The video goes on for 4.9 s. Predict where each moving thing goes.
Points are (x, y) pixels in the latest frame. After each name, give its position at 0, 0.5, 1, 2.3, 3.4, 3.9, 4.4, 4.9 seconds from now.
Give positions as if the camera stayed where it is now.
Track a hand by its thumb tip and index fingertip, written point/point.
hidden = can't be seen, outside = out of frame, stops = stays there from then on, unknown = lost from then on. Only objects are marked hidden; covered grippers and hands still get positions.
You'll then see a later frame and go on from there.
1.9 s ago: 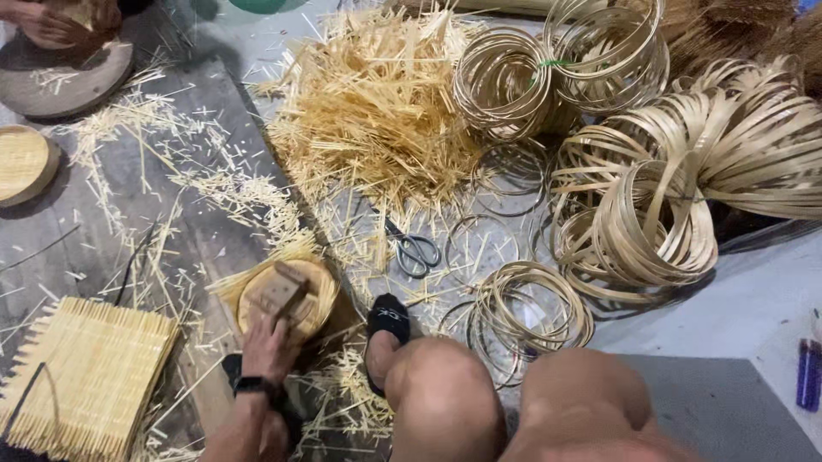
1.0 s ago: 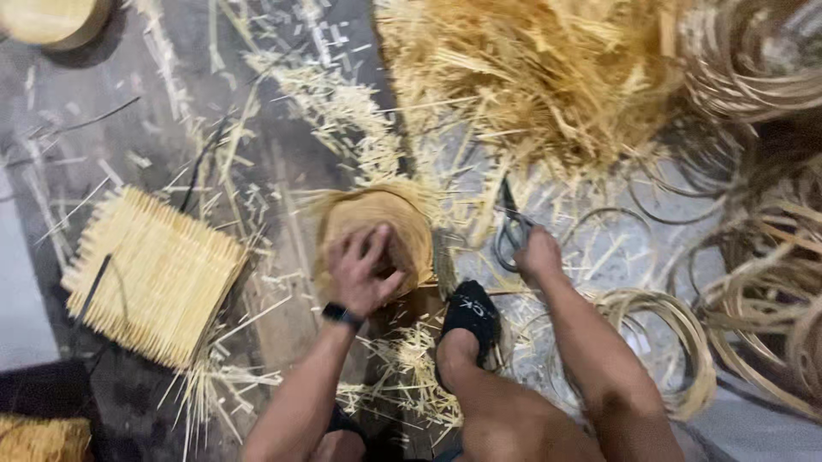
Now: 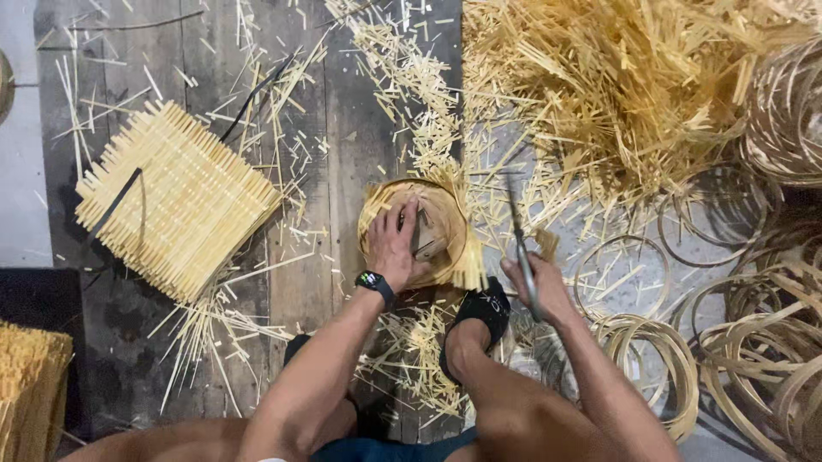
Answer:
metal scissors: (523, 254) (498, 237) (480, 229) (477, 221) (477, 224) (470, 223) (475, 222) (489, 221)
round wooden mold with block handle: (416, 235) (419, 240) (413, 243) (410, 241) (395, 246) (407, 246) (404, 249) (403, 254)
round woven bamboo tray: (414, 235) (417, 240) (410, 243) (407, 241) (393, 245) (407, 246) (403, 249) (402, 252)
left hand: (428, 265)/(410, 199) (427, 266)/(420, 199) (410, 267)/(432, 210) (440, 269)/(421, 210) (430, 261)/(403, 220) (414, 273)/(419, 218) (413, 281)/(427, 226) (417, 291)/(436, 251)
right hand: (505, 266)/(514, 281) (498, 253)/(522, 243) (502, 244)/(511, 243) (488, 235)/(507, 216) (494, 242)/(503, 225) (488, 234)/(503, 215) (489, 236)/(502, 223) (504, 228)/(513, 229)

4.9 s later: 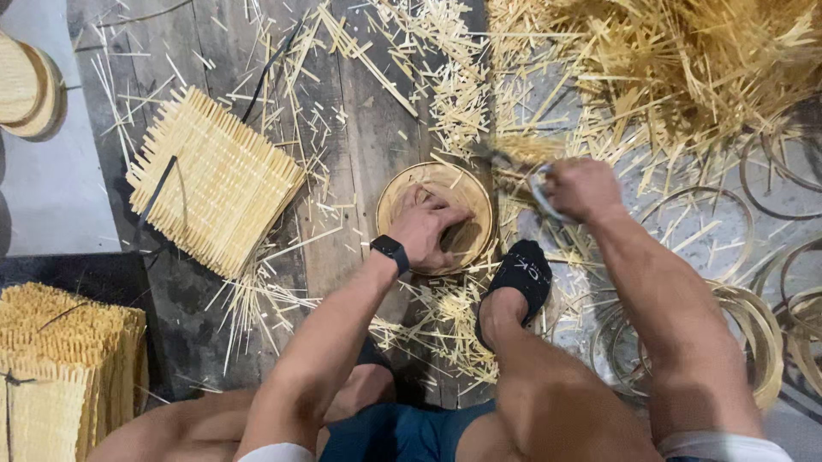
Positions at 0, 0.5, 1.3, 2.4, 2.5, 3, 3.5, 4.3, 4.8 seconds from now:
metal scissors: (527, 177) (590, 164) stops
round wooden mold with block handle: (437, 219) (438, 231) (445, 228) (469, 190) (474, 187) (480, 211) (512, 203) (437, 174) (437, 174)
round woven bamboo tray: (435, 218) (442, 227) (446, 227) (456, 170) (460, 169) (422, 184) outside outside hidden
woven bamboo mat: (216, 181) (216, 181) (216, 181) (216, 181) (216, 181) (216, 181) (216, 181) (198, 158) (362, 141)
left hand: (452, 258)/(470, 215) (446, 169)/(436, 166) (405, 207)/(400, 203) (431, 197)/(425, 177) (432, 189)/(430, 170) (376, 157)/(376, 147) (382, 142)/(379, 129) (271, 203)/(252, 187) (382, 215)/(390, 192)
right hand: (550, 185)/(561, 185) (511, 212)/(522, 194) (498, 227)/(499, 228) (458, 217)/(492, 176) (457, 215)/(499, 175) (496, 224)/(510, 196) (537, 222)/(537, 193) (495, 201)/(486, 211) (539, 178)/(507, 182)

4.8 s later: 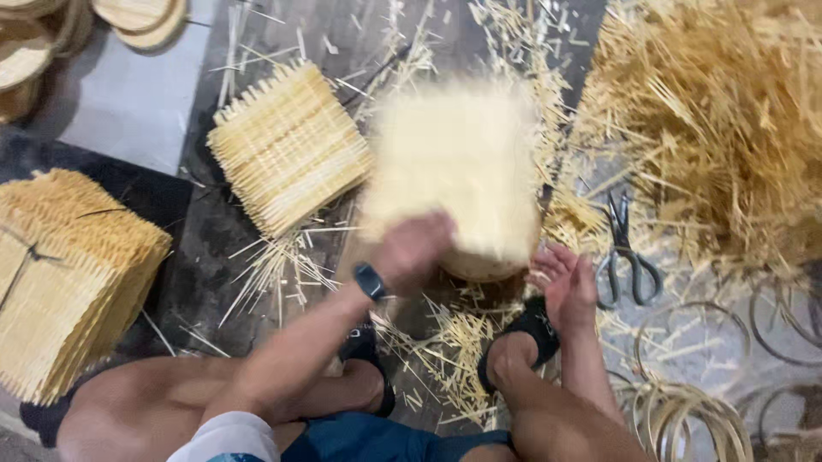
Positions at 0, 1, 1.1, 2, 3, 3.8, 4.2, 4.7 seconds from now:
woven bamboo mat: (452, 173) (484, 235) stops
thin bamboo ring: hidden (710, 356) (745, 320) (540, 376) (483, 226) stops
left hand: (438, 241)/(452, 224) (410, 219)/(386, 193) (428, 207)/(408, 178) (488, 199)/(488, 272) (425, 181)/(427, 172) (431, 214)/(425, 218) (422, 209)/(404, 193) (429, 204)/(425, 201)
right hand: (581, 257)/(549, 251) (646, 356)/(652, 352) (675, 345)/(678, 343) (502, 274)/(502, 263) (557, 234)/(562, 223) (536, 244)/(560, 238) (535, 236)/(557, 229) (538, 237)/(546, 234)

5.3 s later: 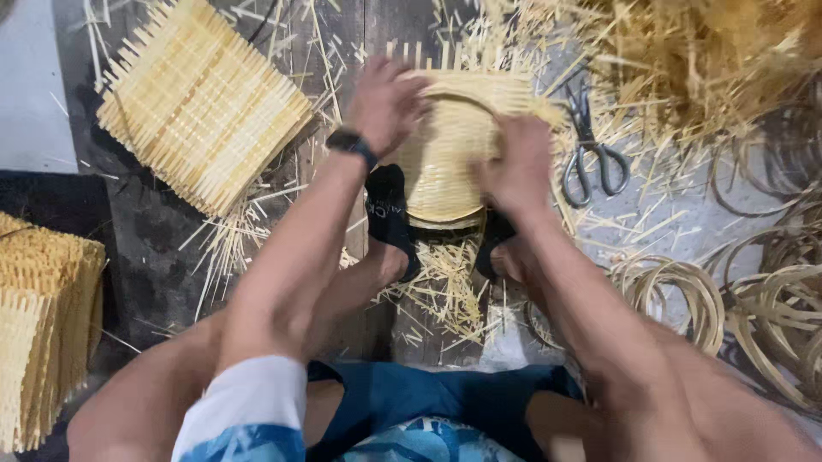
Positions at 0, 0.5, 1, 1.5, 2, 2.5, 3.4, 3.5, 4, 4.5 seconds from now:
metal scissors: (587, 149) (587, 149) (587, 149) (587, 149) (587, 149) (577, 143) (512, 194) (541, 186) (527, 183) (520, 156)
round wooden mold with block handle: hidden hidden hidden hidden (447, 146) (440, 158) (449, 162) (447, 162) (456, 179) (459, 166)
woven bamboo mat: (456, 144) (462, 146) (448, 158) (446, 160) (452, 146) (448, 160) (452, 160) (450, 160) (464, 179) (463, 166)
thin bamboo ring: (446, 157) (453, 162) (445, 166) (445, 167) (448, 143) (440, 158) (447, 162) (445, 162) (455, 178) (459, 166)
left hand: (425, 104)/(420, 85) (453, 86)/(449, 83) (447, 93)/(435, 108) (409, 100)/(408, 117) (443, 117)/(416, 108) (444, 196)/(407, 157) (472, 197)/(448, 126) (469, 194)/(450, 120) (474, 209)/(474, 145) (471, 207)/(490, 147)
right hand: (478, 169)/(496, 132) (416, 217)/(418, 170) (468, 103)/(465, 112) (419, 85)/(432, 99) (617, 110)/(630, 98) (563, 179)/(602, 153) (499, 199)/(503, 216) (522, 202)/(528, 220) (537, 199)/(552, 191) (537, 174)/(560, 161)

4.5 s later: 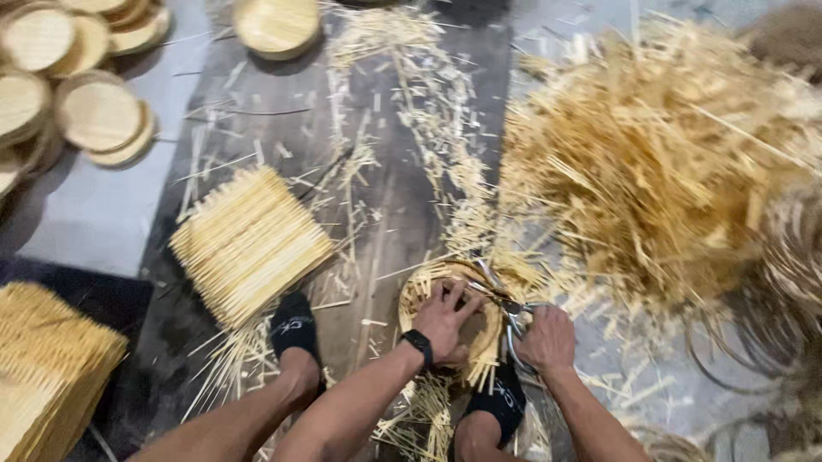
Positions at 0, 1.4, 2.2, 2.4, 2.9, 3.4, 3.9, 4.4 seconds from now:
metal scissors: (510, 309) (520, 317) (504, 315) (517, 319) (491, 308) (494, 313) (505, 315) (546, 308)
round wooden mold with block handle: (451, 312) (446, 325) (448, 326) (443, 323) (438, 330) (433, 326) (432, 331) (432, 334)
woven bamboo mat: (451, 312) (443, 325) (445, 326) (442, 322) (437, 330) (433, 326) (432, 331) (432, 334)
thin bamboo ring: (451, 312) (443, 325) (445, 326) (442, 322) (437, 330) (433, 326) (432, 331) (432, 334)
left hand: (460, 350)/(478, 298) (455, 370)/(475, 317) (462, 366)/(459, 299) (469, 364)/(457, 297) (427, 367)/(471, 329) (459, 352)/(460, 300) (442, 373)/(472, 339) (448, 345)/(466, 329)
right hand: (524, 328)/(544, 318) (527, 326)/(545, 316) (520, 341)/(539, 324) (521, 335)/(544, 325) (515, 334)/(532, 313) (512, 326)/(524, 316) (519, 326)/(529, 317) (541, 327)/(558, 320)

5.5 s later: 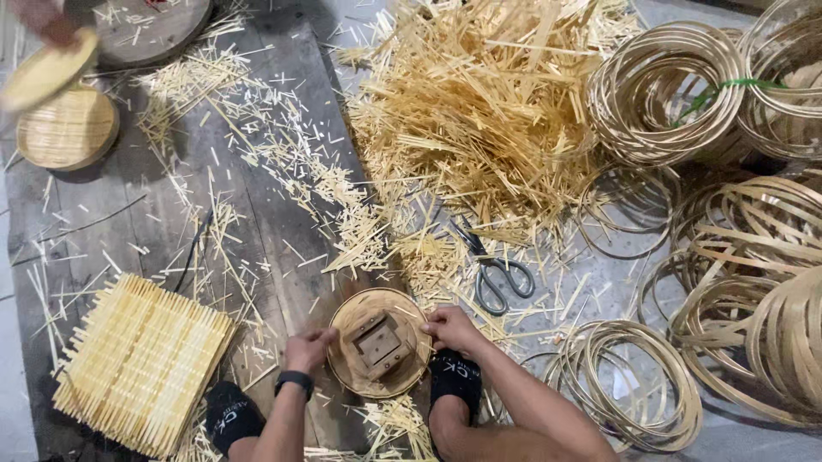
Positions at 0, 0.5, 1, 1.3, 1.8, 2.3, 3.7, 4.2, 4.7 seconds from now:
round wooden mold with block handle: (379, 343) (376, 325) (375, 313) (385, 293) (402, 295) (433, 283) (359, 293) (359, 293) hidden
woven bamboo mat: (379, 344) (377, 329) (376, 315) (375, 285) (352, 286) (244, 165) hidden hidden hidden
thin bamboo ring: (379, 344) (377, 329) (376, 315) (375, 285) (352, 286) (244, 165) hidden hidden hidden
woven bamboo mat: (144, 363) (144, 363) (144, 363) (144, 363) (144, 363) (144, 363) (138, 332) (88, 284) (352, 302)
left hand: (334, 324)/(328, 327) (329, 320)/(332, 317) (365, 347)/(364, 343) (363, 315)/(351, 295) (311, 278)/(308, 266) (305, 266)/(313, 265) (225, 352)/(189, 337) (169, 317)/(155, 296) (319, 314)/(291, 310)
right hand: (417, 320)/(420, 322) (414, 307)/(414, 314) (416, 323)/(416, 330) (397, 307)/(414, 272) (417, 294)/(421, 276) (469, 285)/(456, 264) (430, 320)/(429, 322) (439, 282)/(430, 290) (402, 296)/(405, 280)

